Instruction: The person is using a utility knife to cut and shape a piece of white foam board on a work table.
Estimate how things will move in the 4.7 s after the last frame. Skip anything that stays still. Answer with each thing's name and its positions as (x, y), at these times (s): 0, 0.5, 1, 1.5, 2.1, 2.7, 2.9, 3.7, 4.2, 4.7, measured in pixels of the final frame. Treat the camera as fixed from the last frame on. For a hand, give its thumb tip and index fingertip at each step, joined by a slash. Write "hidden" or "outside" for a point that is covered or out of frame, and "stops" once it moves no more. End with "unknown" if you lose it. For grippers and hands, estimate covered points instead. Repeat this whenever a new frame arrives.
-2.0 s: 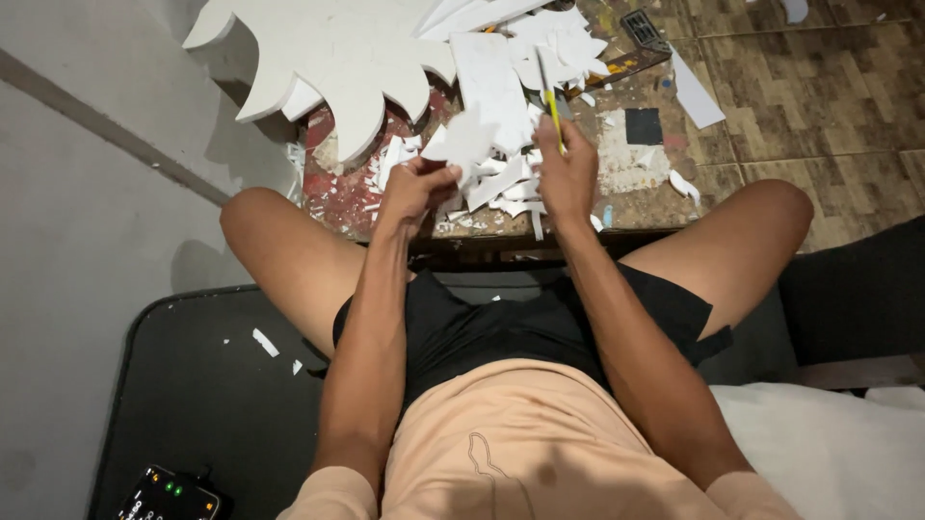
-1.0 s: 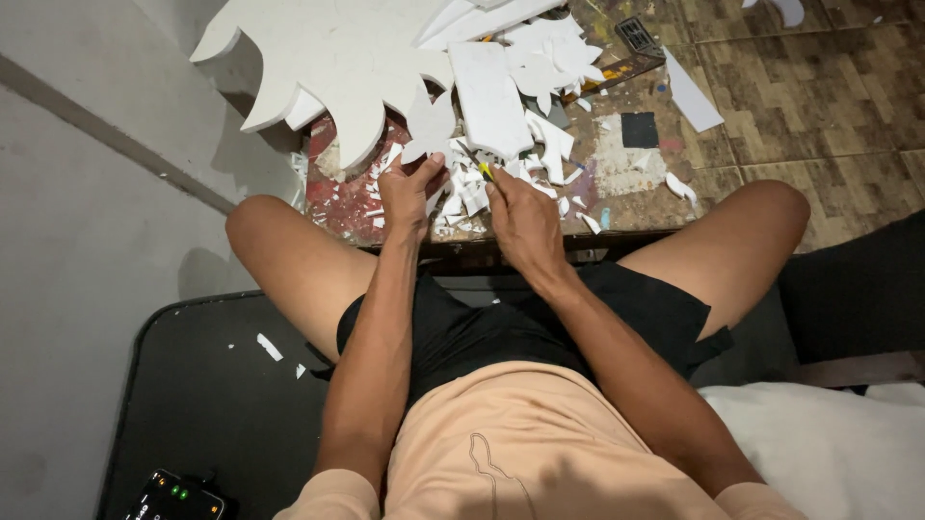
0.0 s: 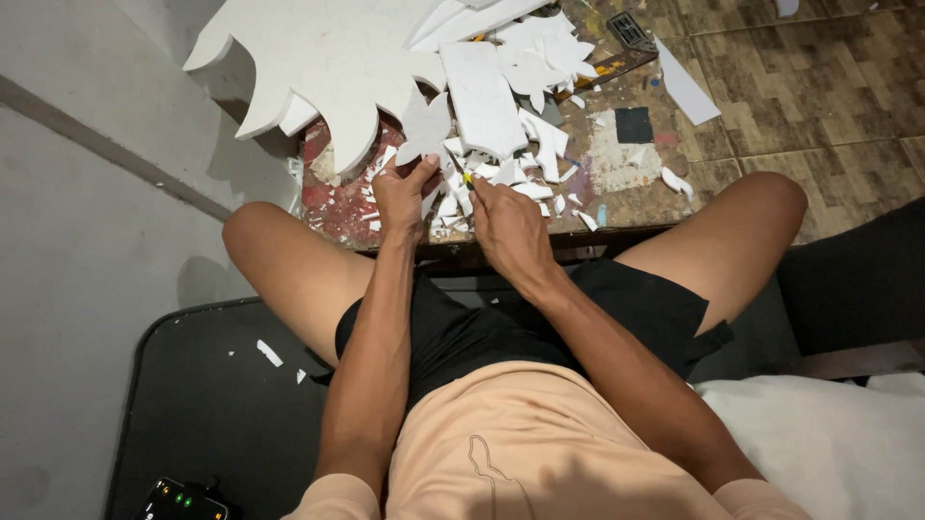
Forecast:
small white leaf-shaped foam piece: (425, 127) (430, 128) (434, 128) (434, 128) (432, 129) (423, 125) (412, 124) (452, 145) (441, 142) (412, 132)
yellow utility knife: (468, 178) (469, 178) (471, 176) (471, 177) (469, 179) (473, 183) (491, 164) (504, 143) (518, 155) (484, 173)
left hand: (440, 156)/(426, 149) (441, 157)/(425, 146) (441, 156)/(426, 146) (439, 157)/(424, 148) (439, 157)/(424, 146) (420, 163)/(408, 155) (429, 150)/(412, 140) (469, 171)/(447, 163) (460, 165)/(440, 159) (436, 158)/(418, 153)
right hand: (470, 199)/(470, 180) (472, 194)/(469, 182) (476, 193)/(474, 185) (478, 197)/(475, 185) (475, 199)/(473, 196) (482, 212)/(482, 206) (495, 182)/(494, 175) (478, 159)/(490, 146) (506, 162)/(507, 167) (486, 188)/(480, 177)

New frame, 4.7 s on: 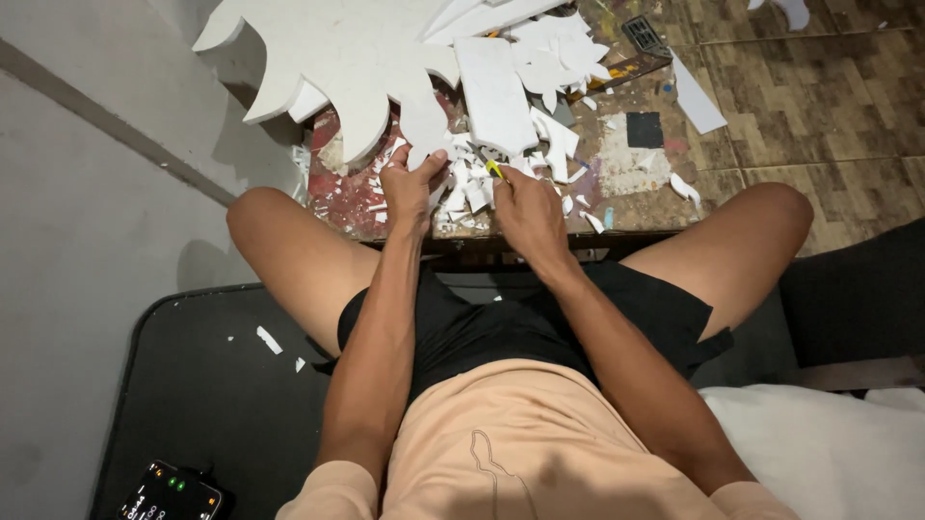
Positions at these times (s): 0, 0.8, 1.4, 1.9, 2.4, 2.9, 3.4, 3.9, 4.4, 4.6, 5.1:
yellow utility knife: (494, 169) (483, 170) (476, 173) stops
right hand: (496, 184)/(490, 173) (491, 188)/(487, 174) (481, 190)/(480, 174) (480, 196)/(478, 183) (479, 197)/(477, 184) (480, 196)/(478, 186) stops

